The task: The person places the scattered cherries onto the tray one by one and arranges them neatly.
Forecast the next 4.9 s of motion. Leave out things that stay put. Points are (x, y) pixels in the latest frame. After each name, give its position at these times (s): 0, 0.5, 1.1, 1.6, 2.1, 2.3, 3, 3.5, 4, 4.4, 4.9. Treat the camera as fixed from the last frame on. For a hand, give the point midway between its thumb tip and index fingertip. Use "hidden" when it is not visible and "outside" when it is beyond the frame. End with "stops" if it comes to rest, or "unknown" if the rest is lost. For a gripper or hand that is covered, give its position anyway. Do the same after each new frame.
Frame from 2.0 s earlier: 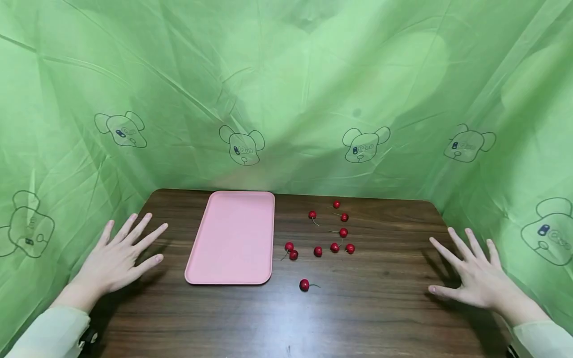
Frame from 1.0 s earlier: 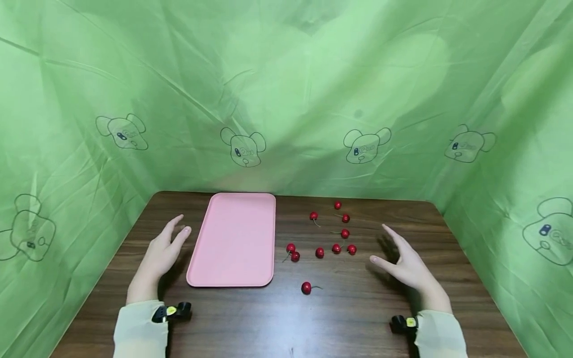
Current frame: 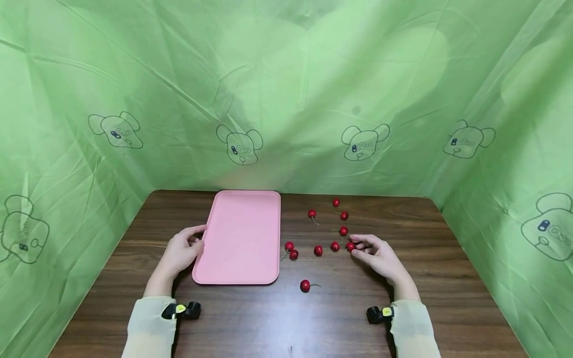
red cherry: (350, 247) (350, 246) (350, 247) (349, 249) (349, 252) (350, 252) (349, 250) (328, 226) (261, 205) (233, 213) (221, 222)
right hand: (351, 247) (349, 247) (350, 250) (345, 252) (348, 255) (350, 256) (348, 254) (325, 228) (259, 208) (230, 215) (216, 224)

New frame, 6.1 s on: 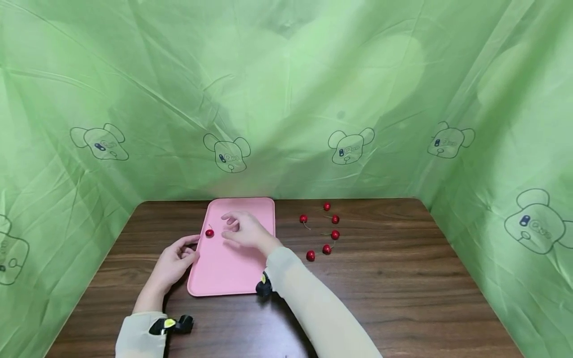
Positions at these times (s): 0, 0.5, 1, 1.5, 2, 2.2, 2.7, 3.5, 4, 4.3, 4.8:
right hand: (218, 227) (243, 218) (270, 217) (308, 226) (338, 225) (336, 228) (336, 232) (334, 239) stops

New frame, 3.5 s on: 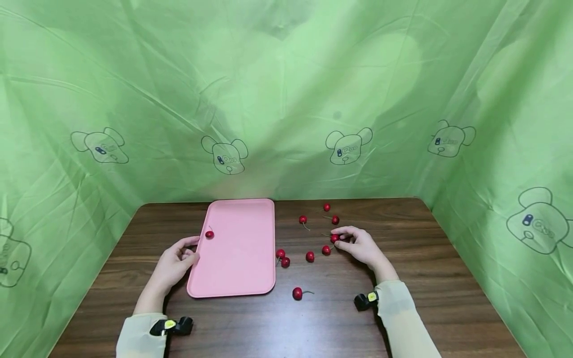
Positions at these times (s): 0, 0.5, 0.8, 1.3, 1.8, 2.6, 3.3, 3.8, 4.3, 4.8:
red cherry: (335, 238) (335, 238) (335, 238) (334, 239) (334, 239) (333, 234) (309, 221) (276, 215) (256, 209) (237, 213)
right hand: (333, 240) (333, 241) (333, 239) (333, 241) (333, 241) (331, 238) (306, 223) (273, 217) (252, 211) (232, 215)

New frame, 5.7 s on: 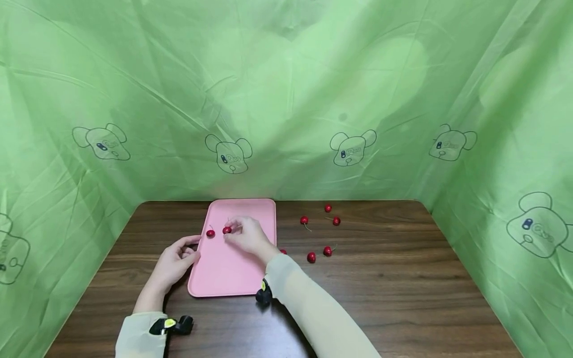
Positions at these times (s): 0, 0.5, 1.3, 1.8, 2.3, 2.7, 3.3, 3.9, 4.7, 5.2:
right hand: (223, 233) (222, 234) (219, 235) (223, 231) (244, 226) (276, 221) (318, 235) (332, 240) (328, 250) (327, 253)

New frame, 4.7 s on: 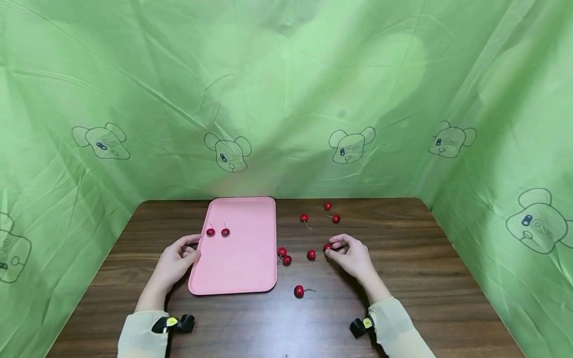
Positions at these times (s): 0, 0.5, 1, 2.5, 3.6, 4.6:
red cherry: (328, 248) (328, 248) (326, 248) (328, 248) (333, 243) (323, 229)
right hand: (328, 248) (327, 251) (325, 251) (326, 251) (332, 246) (321, 232)

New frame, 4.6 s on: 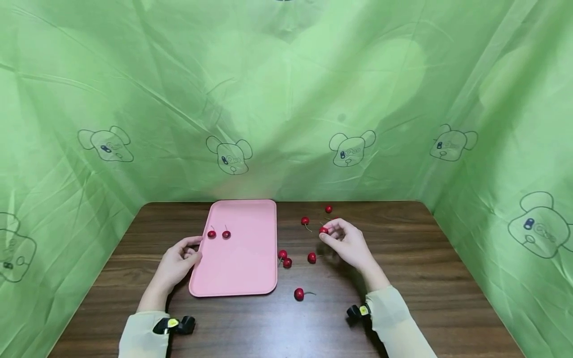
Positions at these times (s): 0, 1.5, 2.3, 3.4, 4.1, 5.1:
red cherry: (323, 232) (260, 214) (244, 227) (244, 232) stops
right hand: (321, 234) (257, 217) (242, 230) (240, 235) (239, 235) (252, 225)

